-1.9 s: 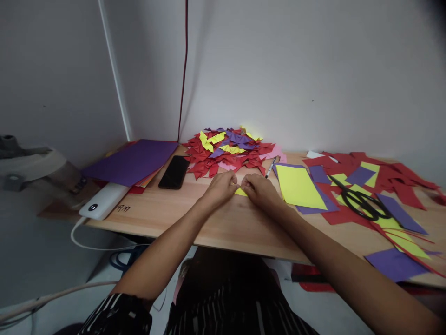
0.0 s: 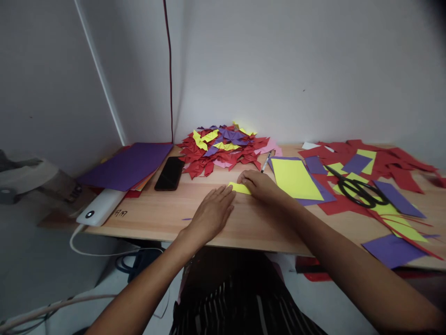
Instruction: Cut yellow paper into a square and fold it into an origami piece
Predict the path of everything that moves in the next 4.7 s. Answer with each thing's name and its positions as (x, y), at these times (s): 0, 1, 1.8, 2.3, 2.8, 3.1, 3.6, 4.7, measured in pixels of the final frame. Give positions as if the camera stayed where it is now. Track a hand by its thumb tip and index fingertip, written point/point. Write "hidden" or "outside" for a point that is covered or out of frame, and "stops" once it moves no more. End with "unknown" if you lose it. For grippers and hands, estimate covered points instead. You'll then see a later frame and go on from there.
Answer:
small folded yellow paper: (240, 189) (240, 197) (243, 194) (247, 194) (248, 195) (247, 195) (247, 195) (249, 198)
left hand: (232, 206)/(236, 194) (226, 188)/(225, 192) (229, 196)/(231, 198) (231, 204)/(234, 199) (230, 205)/(233, 197) (234, 201)/(232, 201) (235, 202)/(235, 205) (236, 203)/(235, 198)
right hand: (245, 180)/(238, 184) (240, 186)/(239, 189) (237, 208)/(234, 195) (240, 214)/(234, 200) (239, 216)/(238, 202) (239, 216)/(237, 202) (239, 217)/(237, 200) (246, 222)/(240, 208)

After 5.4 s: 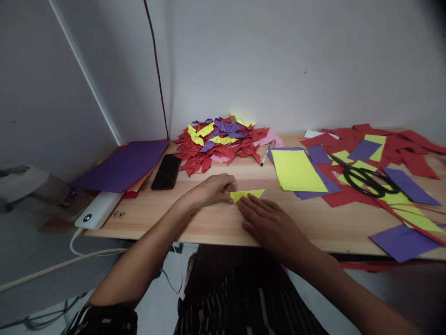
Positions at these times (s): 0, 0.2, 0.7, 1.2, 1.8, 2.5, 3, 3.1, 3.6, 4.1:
left hand: (230, 200)/(234, 194) (230, 195)/(232, 194) (230, 189)/(232, 193) (229, 190)/(233, 192) (231, 190)/(233, 192) (232, 200)/(231, 200) (230, 204)/(230, 204) (231, 208)/(232, 207) (230, 213)/(232, 205) (233, 217)/(229, 211)
right hand: (245, 221)/(237, 205) (245, 221)/(238, 204) (245, 221)/(238, 204) (245, 221)/(237, 204) (246, 212)/(237, 198) (245, 212)/(236, 199) (245, 211)/(236, 199) (246, 211)/(236, 200) (245, 212)/(236, 200) (248, 212)/(236, 201)

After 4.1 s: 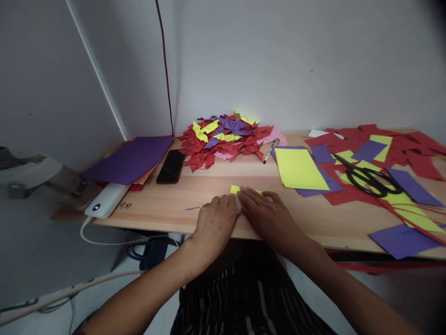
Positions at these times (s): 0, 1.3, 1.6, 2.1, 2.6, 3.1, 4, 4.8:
left hand: (235, 212)/(230, 206) (238, 218)/(235, 196) (230, 214)/(236, 193) (237, 214)/(237, 199) (234, 214)/(234, 192) (232, 215)/(236, 191) (236, 215)/(233, 199) (237, 214)/(235, 198)
right hand: (250, 207)/(238, 196) (243, 207)/(237, 191) (228, 212)/(228, 192) (244, 209)/(245, 190) (235, 210)/(235, 192) (229, 213)/(229, 191) (245, 209)/(243, 192) (244, 209)/(245, 192)

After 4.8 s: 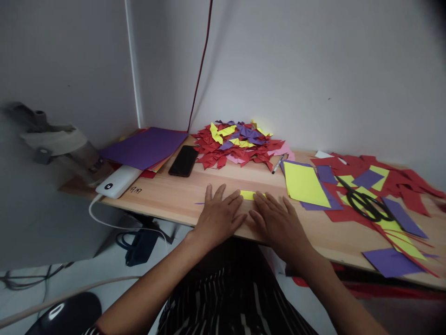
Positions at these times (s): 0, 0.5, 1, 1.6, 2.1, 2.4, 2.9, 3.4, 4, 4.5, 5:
left hand: (246, 215)/(244, 200) (241, 215)/(244, 196) (238, 212)/(240, 197) (238, 210)/(239, 201) (238, 212)/(242, 199) (240, 217)/(246, 205) (239, 215)/(245, 202) (240, 215)/(244, 204) (244, 203)/(247, 189) (247, 197)/(247, 189) (244, 194)/(250, 183)
right hand: (252, 211)/(253, 196) (242, 213)/(240, 196) (241, 206)/(237, 197) (245, 207)/(238, 196) (243, 206)/(238, 195) (246, 207)/(240, 196) (248, 200)/(239, 194) (242, 202)/(239, 194) (264, 201)/(263, 197) (264, 196)/(264, 197) (264, 196)/(265, 198)

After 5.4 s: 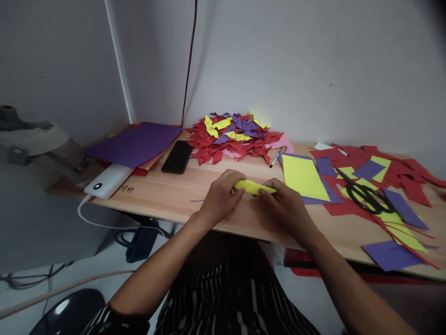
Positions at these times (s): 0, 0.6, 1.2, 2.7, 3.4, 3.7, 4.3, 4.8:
small folded yellow paper: (254, 188) (247, 190) (248, 195) (245, 189) (244, 190) (242, 190) (242, 189) (240, 178)
left hand: (241, 190)/(247, 182) (243, 187)/(235, 178) (246, 191)/(241, 179) (244, 193)/(245, 182) (245, 188)/(244, 191) (242, 187)/(242, 190) (240, 185)/(241, 188) (242, 176)/(239, 179)
right hand: (261, 192)/(261, 194) (261, 192)/(256, 194) (260, 197)/(254, 197) (256, 189)/(260, 195) (255, 190)/(258, 195) (252, 188)/(252, 195) (250, 184)/(254, 192) (248, 174)/(250, 182)

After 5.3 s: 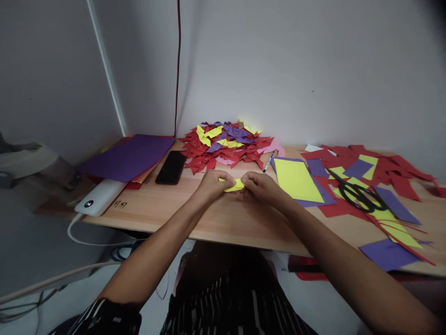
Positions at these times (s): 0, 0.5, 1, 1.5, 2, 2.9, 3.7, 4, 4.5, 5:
small folded yellow paper: (235, 186) (232, 178) (234, 177) (234, 178) (235, 178) (237, 183) (237, 185) (239, 175) stops
left hand: (238, 183)/(235, 186) (235, 176)/(232, 178) (238, 175)/(235, 177) (238, 176)/(235, 179) (240, 178)/(236, 179) (237, 173)/(239, 180) (242, 181)/(239, 183) (236, 180)/(234, 171) (231, 176)/(233, 176) (237, 179)/(236, 173)
right hand: (241, 180)/(244, 188) (239, 180)/(242, 188) (243, 178)/(244, 189) (242, 176)/(244, 187) (243, 176)/(245, 185) (244, 176)/(251, 184) (244, 178)/(248, 185) (247, 177)/(247, 177) stops

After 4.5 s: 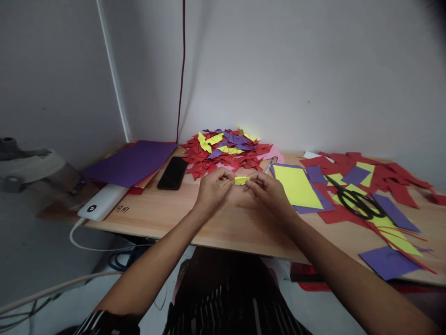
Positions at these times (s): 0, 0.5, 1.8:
small folded yellow paper: (241, 181) (239, 180) (236, 190)
left hand: (232, 182)/(234, 182) (238, 185)/(237, 179) (241, 185)/(236, 191)
right hand: (247, 182)/(247, 183) (247, 182)/(247, 183) (244, 184)/(248, 193)

